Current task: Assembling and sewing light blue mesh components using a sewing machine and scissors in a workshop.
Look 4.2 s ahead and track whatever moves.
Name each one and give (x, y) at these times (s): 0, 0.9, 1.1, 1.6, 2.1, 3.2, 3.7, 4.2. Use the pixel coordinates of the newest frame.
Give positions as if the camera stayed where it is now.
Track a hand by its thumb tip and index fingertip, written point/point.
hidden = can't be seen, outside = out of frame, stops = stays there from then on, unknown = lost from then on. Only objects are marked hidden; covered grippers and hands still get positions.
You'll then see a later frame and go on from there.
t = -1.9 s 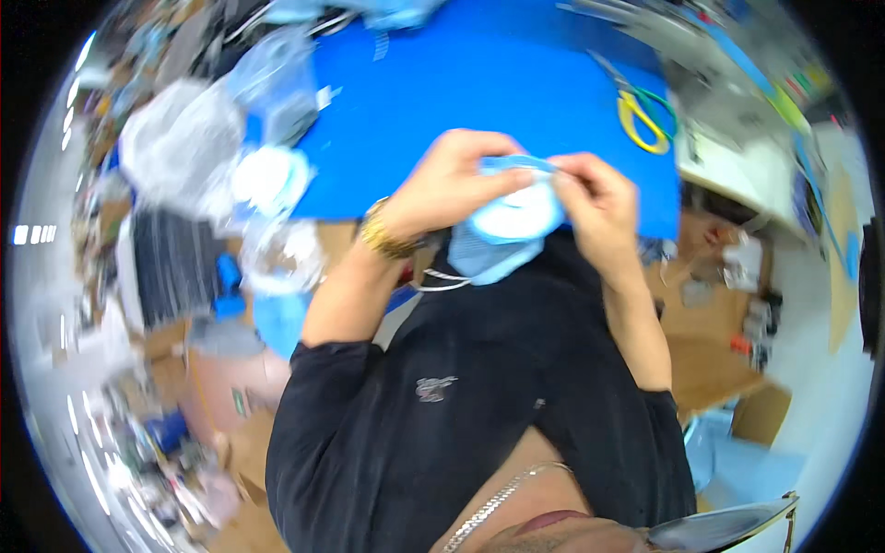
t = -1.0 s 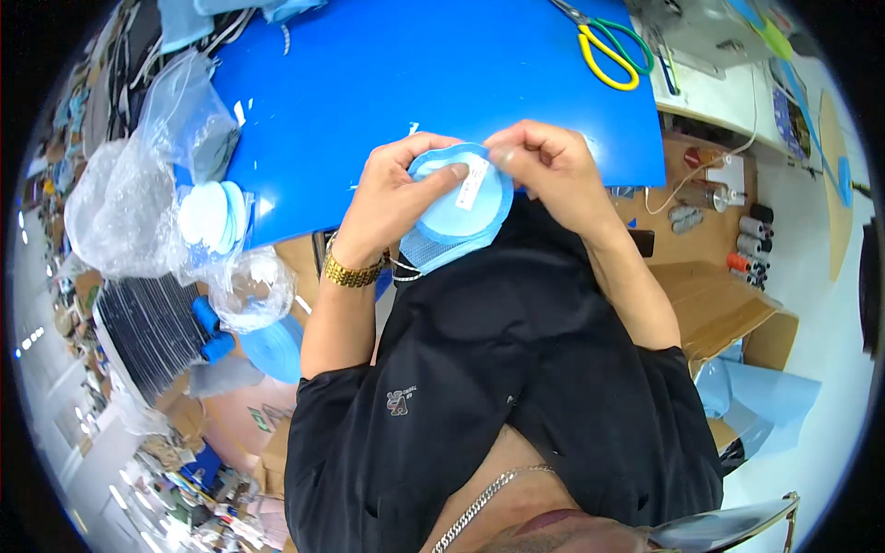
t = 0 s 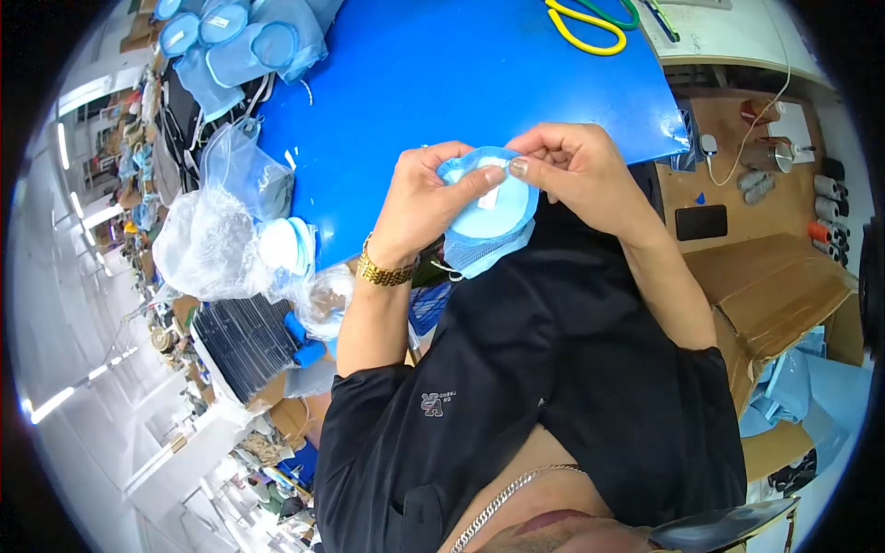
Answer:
light blue mesh pouch with round base: (487, 207) (202, 39) (167, 7) (235, 10) stops
yellow and green scissors: (589, 17) (589, 17) (589, 17) (589, 17) (589, 17) (589, 17) (559, 50) outside
left hand: (496, 175)/(492, 175) (136, 71)/(139, 68) (208, 4)/(192, 3) outside outside (427, 19)/(397, 1) (442, 21)/(416, 11) (443, 19)/(416, 9)
right hand: (515, 168)/(508, 159) (550, 124)/(543, 117) (552, 122)/(548, 116) (552, 129)/(549, 120) (555, 124)/(552, 115) (594, 65)/(588, 43) (560, 76)/(552, 37) outside

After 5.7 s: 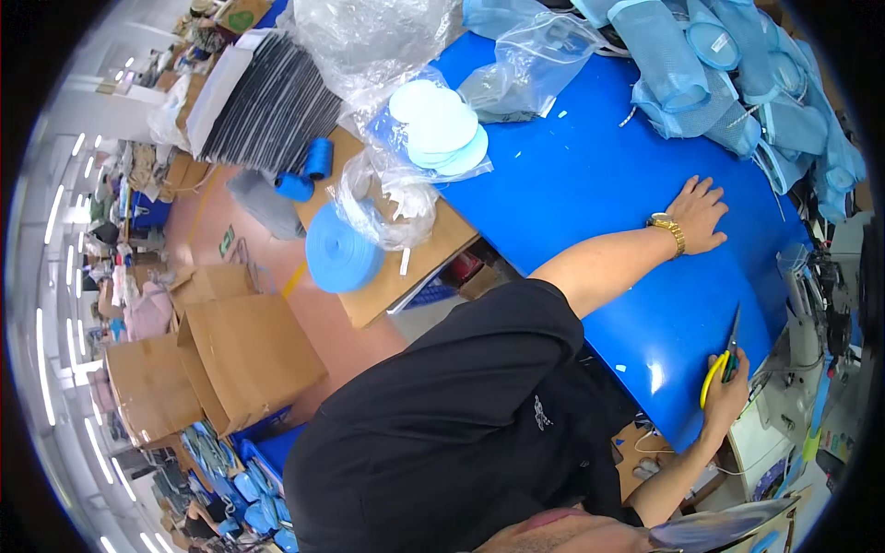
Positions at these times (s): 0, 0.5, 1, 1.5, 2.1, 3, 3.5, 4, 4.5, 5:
yellow and green scissors: (726, 362) (735, 349) (735, 349) (735, 349) (735, 349) (735, 349) (735, 349) (734, 342) (718, 388) (658, 396)
light blue open mesh sleeve: hidden hidden hidden hidden outside outside (689, 366) (640, 294) (641, 332) (608, 335)
left hand: (720, 238)/(721, 209) (714, 234)/(716, 205) (709, 236)/(713, 215) (703, 189)/(702, 163) (698, 165)/(695, 138) (693, 170)/(693, 147) (664, 323)/(706, 268) (655, 262)/(680, 261) (693, 320)/(691, 304) (657, 331)/(656, 327)
right hand: (715, 358)/(738, 350) (681, 358)/(687, 352) (690, 527)/(701, 523) outside (555, 549)/(554, 547) outside (744, 425)/(747, 409) (718, 359)/(743, 350) (686, 360)/(721, 337) (631, 385)/(672, 358)

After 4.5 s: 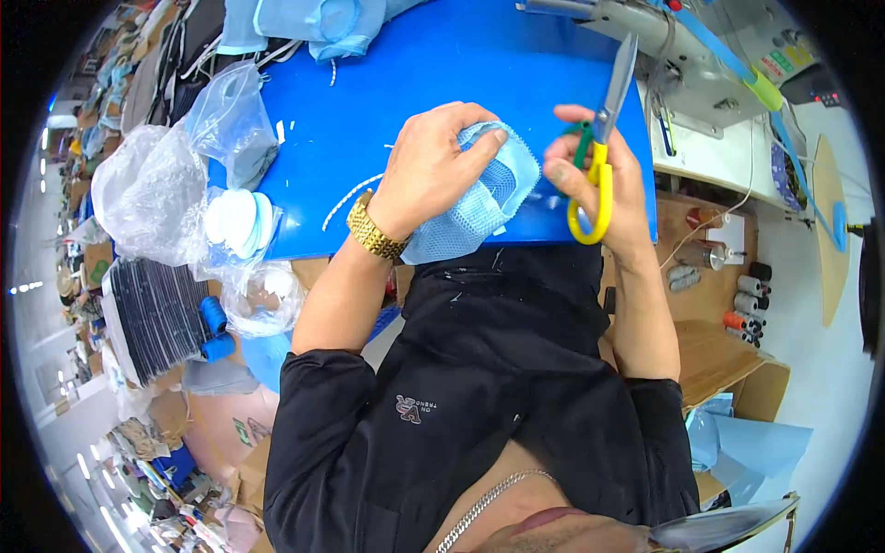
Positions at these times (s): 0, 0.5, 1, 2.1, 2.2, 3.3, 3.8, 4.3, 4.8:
yellow and green scissors: (599, 152) (558, 221) (556, 234) (587, 203) (587, 201) (551, 161) (584, 112) stops
light blue open mesh sleeve: (473, 194) (456, 225) (460, 230) (456, 132) (462, 128) (453, 162) (461, 148) (510, 127) (509, 147)
left hand: (500, 133)/(493, 125) (489, 176)/(492, 175) (490, 186)/(492, 183) (432, 92)/(434, 74) (437, 98)/(439, 79) (454, 123)/(446, 112) (456, 105)/(452, 97) (503, 205)/(502, 161) (444, 196)/(453, 188)
right hand: (538, 167)/(553, 115) (529, 238)/(540, 179) (529, 261)/(539, 198) (543, 229)/(550, 184) (536, 227)/(547, 172) (524, 168)/(539, 134) (527, 140)/(541, 98) (525, 181)/(505, 159) (500, 201)/(496, 190)

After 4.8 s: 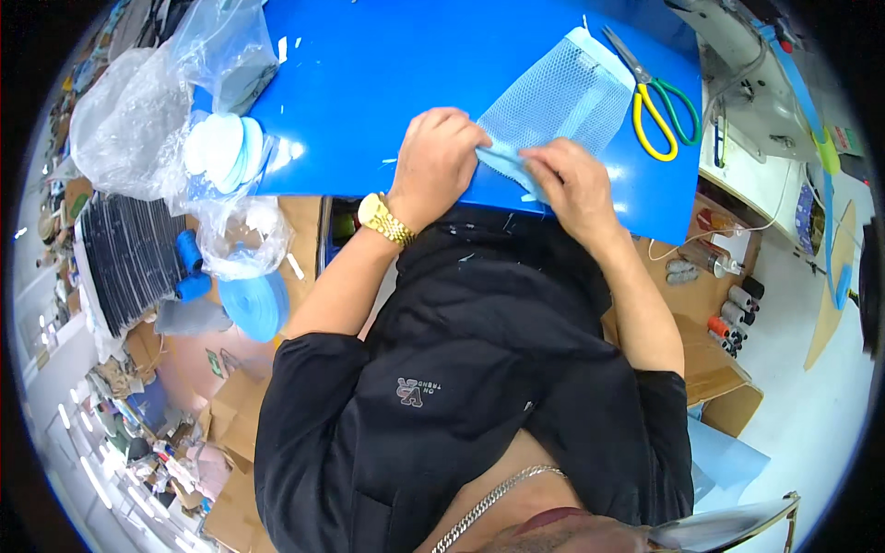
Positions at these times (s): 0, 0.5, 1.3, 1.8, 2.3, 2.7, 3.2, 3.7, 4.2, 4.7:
light blue round fabric piece: hidden (213, 146) (220, 143) (308, 126) (511, 247) (507, 202) (517, 194) (520, 200) (525, 199) (524, 206)
left hand: (471, 147)/(483, 140) (242, 149)/(234, 142) (244, 142)/(235, 149) (295, 115)/(303, 110) (504, 241)/(512, 232) (507, 179)/(498, 169) (507, 163)/(504, 156) (508, 174)/(500, 165) (512, 171)/(497, 165) (516, 168)/(495, 164)
right hand: (533, 166)/(532, 153) (539, 171)/(540, 155) (536, 168)/(539, 156) (535, 170)/(536, 159) (529, 159)/(530, 153) (544, 170)/(536, 162) (536, 179)/(541, 171) (534, 184)/(544, 178) (539, 179)/(554, 176) (539, 176)/(558, 178)

